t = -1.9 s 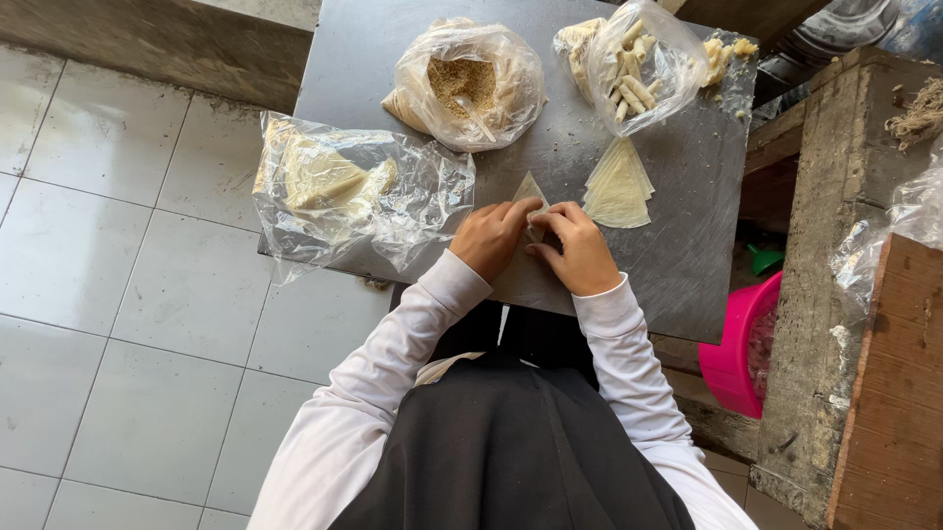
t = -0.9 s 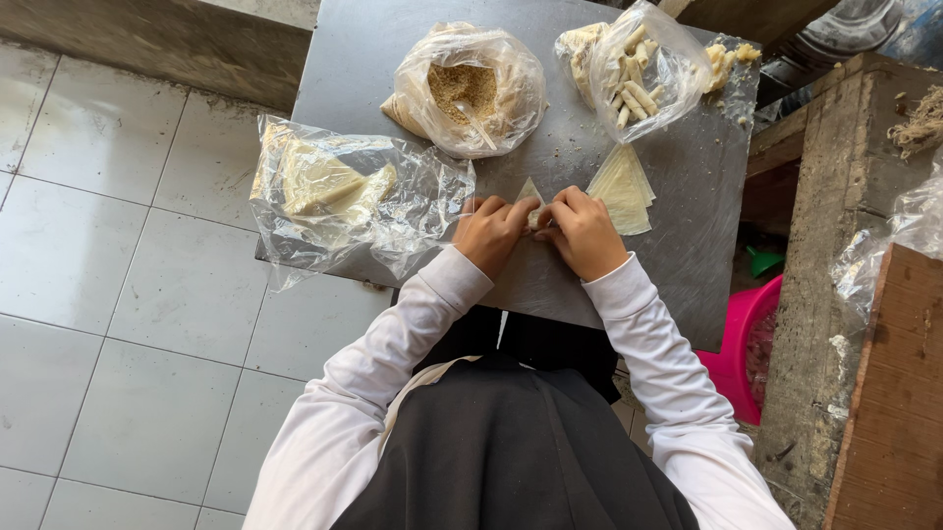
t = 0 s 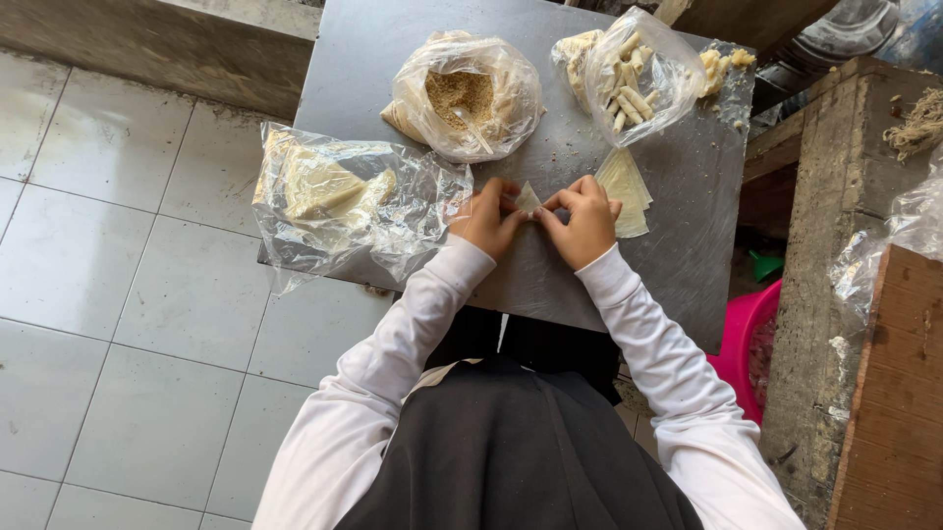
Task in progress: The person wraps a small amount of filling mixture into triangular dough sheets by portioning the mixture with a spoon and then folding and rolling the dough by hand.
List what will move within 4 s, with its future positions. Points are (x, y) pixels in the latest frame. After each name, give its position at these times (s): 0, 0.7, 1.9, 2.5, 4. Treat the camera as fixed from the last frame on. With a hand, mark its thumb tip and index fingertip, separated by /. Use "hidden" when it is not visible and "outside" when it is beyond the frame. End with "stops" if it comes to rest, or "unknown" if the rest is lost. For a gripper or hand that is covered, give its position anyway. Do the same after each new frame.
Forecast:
triangular dough sheet: hidden hidden (610, 190) (656, 186) (543, 235)
left hand: (526, 212)/(515, 189) (521, 221)/(501, 188) (577, 215)/(592, 183) (593, 216)/(590, 190) (526, 233)/(521, 194)
right hand: (536, 215)/(546, 211) (539, 221)/(548, 212) (609, 179)/(624, 161) (662, 165)/(666, 168) (529, 74)/(515, 77)

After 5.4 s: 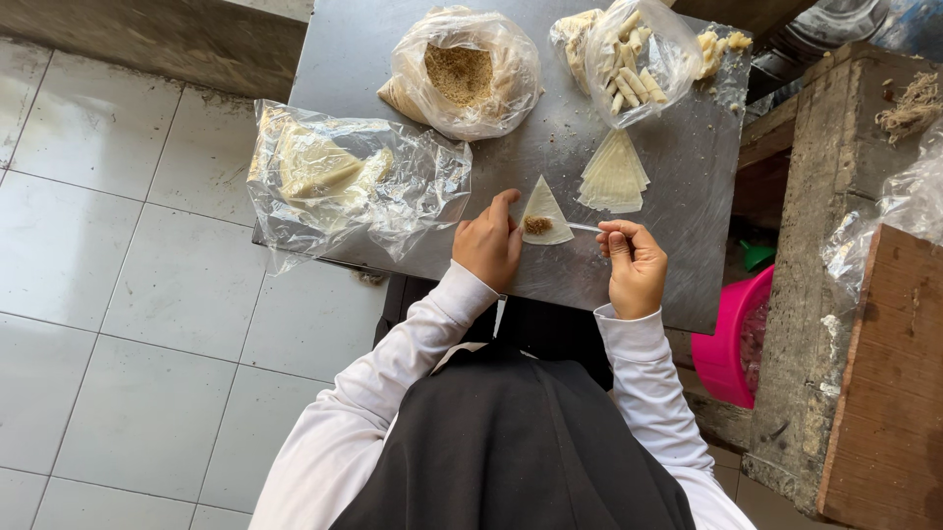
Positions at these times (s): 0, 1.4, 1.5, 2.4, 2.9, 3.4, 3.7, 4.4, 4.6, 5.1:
triangular dough sheet: (544, 215) (549, 216) (548, 216) (543, 205) (538, 200) (540, 197) (540, 199) (542, 180) (544, 182) hidden
left hand: (518, 231)/(515, 196) (537, 229)/(542, 197) (536, 233)/(544, 198) (535, 208)/(545, 178) (536, 213)/(525, 184) (532, 207)/(525, 183) (528, 206)/(536, 186) (528, 149)/(528, 107) (524, 169)/(525, 134) (582, 206)/(592, 172)
right hand: (613, 229)/(603, 227) (567, 237)/(576, 236) (565, 230)/(573, 230) (545, 221)/(557, 209) (544, 213)/(556, 209) (546, 206)/(557, 200) (545, 207)/(552, 201) (546, 149)/(556, 147) (555, 186)/(558, 172) (600, 182)/(618, 166)

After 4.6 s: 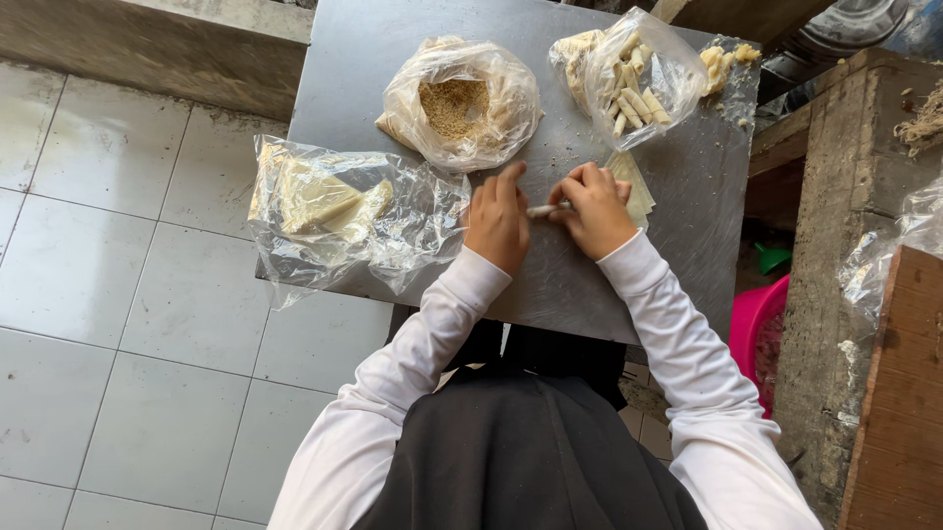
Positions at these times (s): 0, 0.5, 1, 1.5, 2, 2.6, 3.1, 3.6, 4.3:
triangular dough sheet: hidden (610, 196) (618, 193) (600, 175) (538, 229) stops
small clear plastic spoon: hidden hidden hidden hidden hidden (489, 115) (552, 138) (571, 218) (583, 195)
left hand: (520, 200)/(519, 166) (582, 234)/(591, 200) (577, 221)/(597, 196) (529, 216)/(535, 193) (532, 232)/(521, 198) (522, 233)/(511, 199) stops
right hand: (554, 213)/(556, 198) (599, 212)/(618, 195) (630, 203)/(633, 203) (592, 184)/(590, 181) (503, 176)/(517, 139) (511, 105)/(497, 106) (616, 137)/(595, 138) (614, 211)/(598, 214) (628, 205)/(614, 204)

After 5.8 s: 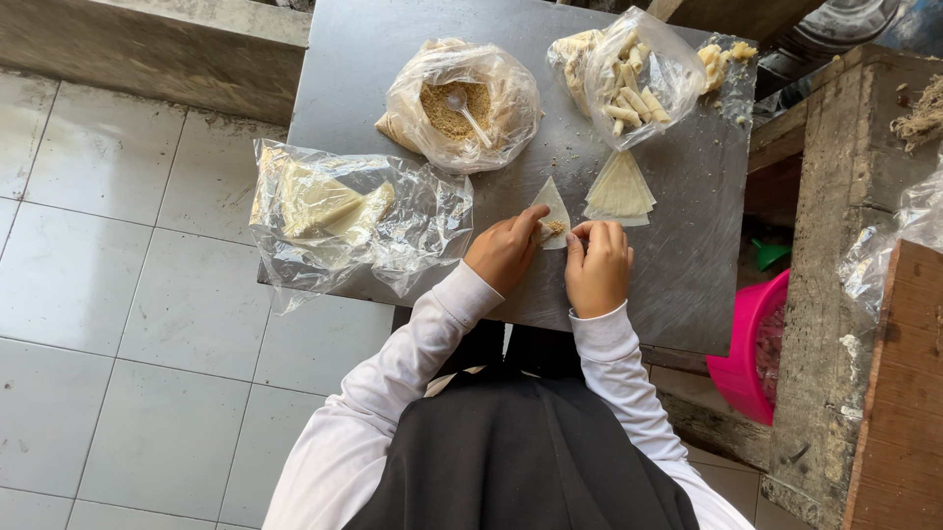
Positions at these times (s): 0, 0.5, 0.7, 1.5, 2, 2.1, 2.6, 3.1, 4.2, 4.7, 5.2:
triangular dough sheet: (553, 218) (548, 204) (546, 206) (548, 204) (541, 204) (542, 202) (546, 202) (545, 199) (534, 208) hidden hidden
triangular dough sheet: hidden hidden hidden hidden hidden hidden hidden hidden hidden (594, 196) (626, 175)
left hand: (534, 238)/(543, 209) (535, 230)/(545, 209) (518, 242)/(543, 214) (537, 229)/(544, 216) (534, 221)/(529, 192) (538, 221)/(532, 189) (529, 220)/(543, 201) (539, 219)/(542, 197) (518, 198)/(518, 167) (544, 221)/(551, 197) (587, 210)/(595, 181)
right hand: (569, 235)/(576, 234) (551, 240)/(550, 227) (553, 234)/(546, 222) (549, 237)/(551, 226) (547, 219)/(553, 208) (547, 220)/(556, 209) (552, 223)/(555, 218) (550, 220)/(555, 210) (538, 184)/(555, 172) (590, 133)/(598, 135) (594, 223)/(605, 204)

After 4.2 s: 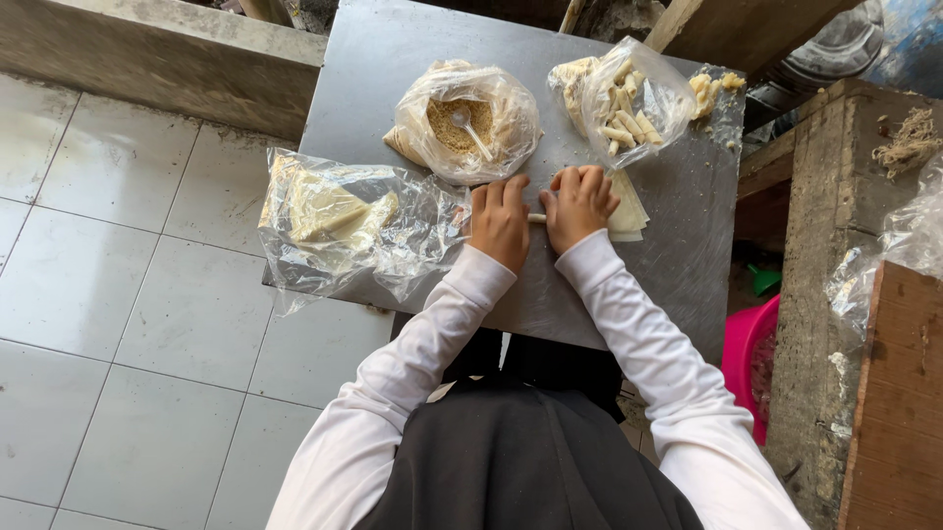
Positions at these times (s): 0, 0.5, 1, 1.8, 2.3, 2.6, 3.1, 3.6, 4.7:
triangular dough sheet: hidden (595, 207) (625, 188) (555, 214) (528, 237) stops
small clear plastic spoon: (471, 132) (471, 132) (471, 132) (471, 132) (479, 135) (485, 118) (482, 123) (536, 137) (566, 196)
left hand: (523, 207)/(523, 177) (547, 230)/(554, 207) (588, 222)/(597, 194) (542, 194)/(541, 192) (555, 234)/(549, 208) (533, 238)/(527, 197) (508, 238)/(509, 200) (511, 251)/(508, 215) (507, 247)/(501, 215)
right hand: (542, 195)/(558, 184) (593, 148)/(600, 150) (595, 234)/(606, 215) (557, 218)/(559, 211) (484, 161)/(492, 136) (489, 130)/(489, 116) (500, 118)/(492, 114) (570, 136)/(561, 131) (615, 198)/(601, 195)

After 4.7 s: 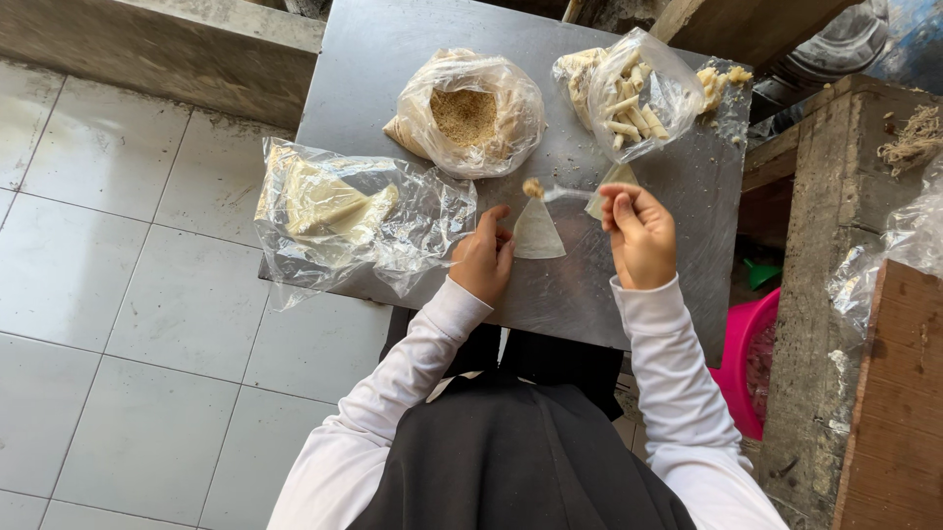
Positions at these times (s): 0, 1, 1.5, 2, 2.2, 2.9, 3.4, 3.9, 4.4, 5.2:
triangular dough sheet: (535, 231) (535, 231) (535, 231) (545, 223) (546, 223) (542, 214) stops
small clear plastic spoon: (567, 191) (568, 244) (492, 116) hidden hidden hidden hidden hidden hidden hidden
left hand: (509, 243)/(503, 211) (513, 243)/(507, 211) (514, 238)/(513, 207) (534, 240)/(526, 201) (534, 239)/(529, 200) (520, 251)/(538, 216) (529, 239)/(530, 206) (524, 225)/(540, 207) (525, 223)/(528, 197) (523, 222)/(536, 200)
right hand: (619, 195)/(605, 192) (609, 252)/(596, 244) (519, 131)/(512, 112) (564, 243)/(576, 236) (564, 243)/(570, 242) (544, 248)/(538, 233) (544, 239)/(541, 230) (544, 236)/(550, 226) (542, 224)/(551, 216) (545, 221)/(550, 216)

